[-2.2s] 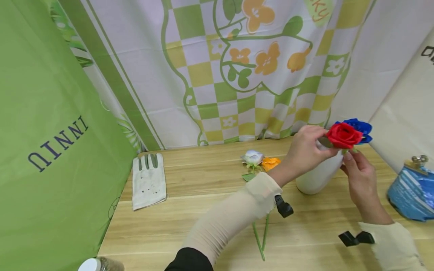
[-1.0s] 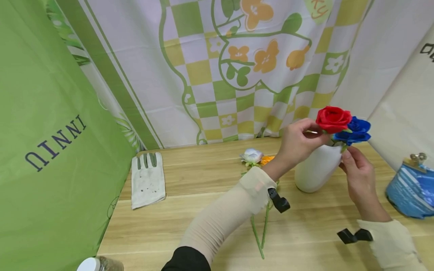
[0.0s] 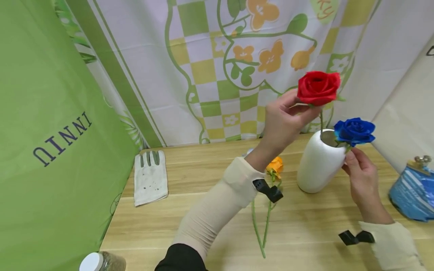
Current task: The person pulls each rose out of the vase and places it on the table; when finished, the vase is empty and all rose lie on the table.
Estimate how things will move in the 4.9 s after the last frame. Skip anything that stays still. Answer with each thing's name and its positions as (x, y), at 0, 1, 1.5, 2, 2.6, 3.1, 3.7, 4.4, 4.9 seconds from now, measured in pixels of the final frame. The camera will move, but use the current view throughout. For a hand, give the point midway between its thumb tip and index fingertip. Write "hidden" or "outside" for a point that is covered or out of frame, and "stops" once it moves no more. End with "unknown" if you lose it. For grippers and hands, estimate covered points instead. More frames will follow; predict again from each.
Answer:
red rose: (318, 88) (221, 54) (225, 58) (223, 59) (225, 59) (225, 73) (223, 105) (233, 133) (235, 144)
left hand: (320, 103) (240, 74) (245, 79) (243, 78) (240, 83) (233, 94) (229, 119) (236, 144) (238, 154)

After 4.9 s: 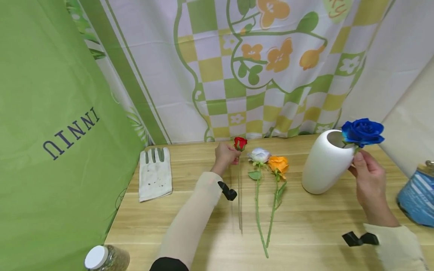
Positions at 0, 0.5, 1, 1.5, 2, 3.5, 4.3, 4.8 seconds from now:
red rose: (240, 144) (242, 149) (241, 151) (242, 153) hidden (240, 153) stops
blue rose: (363, 132) (363, 132) (363, 132) (363, 132) (363, 132) (363, 132) (358, 121) (351, 115)
left hand: (242, 154) (244, 159) (244, 161) (244, 162) (258, 140) (356, 134) (354, 131) (345, 124)

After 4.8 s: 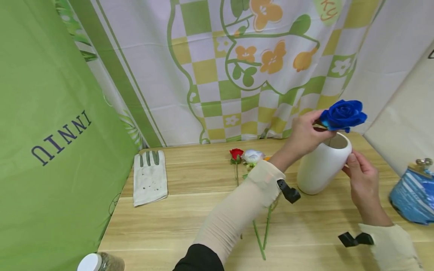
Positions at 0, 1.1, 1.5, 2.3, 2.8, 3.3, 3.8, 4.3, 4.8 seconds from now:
blue rose: (344, 116) (336, 91) (331, 75) (312, 51) (277, 56) (243, 85) (228, 117) (227, 139) (225, 150)
left hand: (338, 125) (327, 108) (326, 96) (311, 77) (280, 78) (248, 100) (232, 128) (228, 145) (226, 155)

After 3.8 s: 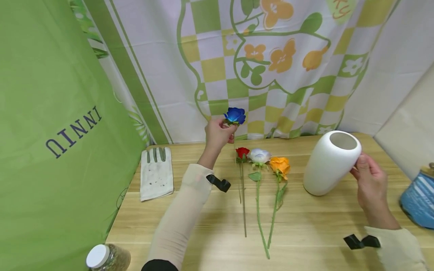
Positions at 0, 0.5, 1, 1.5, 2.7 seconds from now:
blue rose: (235, 116) (233, 138) (231, 149) (228, 152) (224, 154)
left hand: (239, 126) (234, 144) (232, 154) (229, 156) (227, 160)

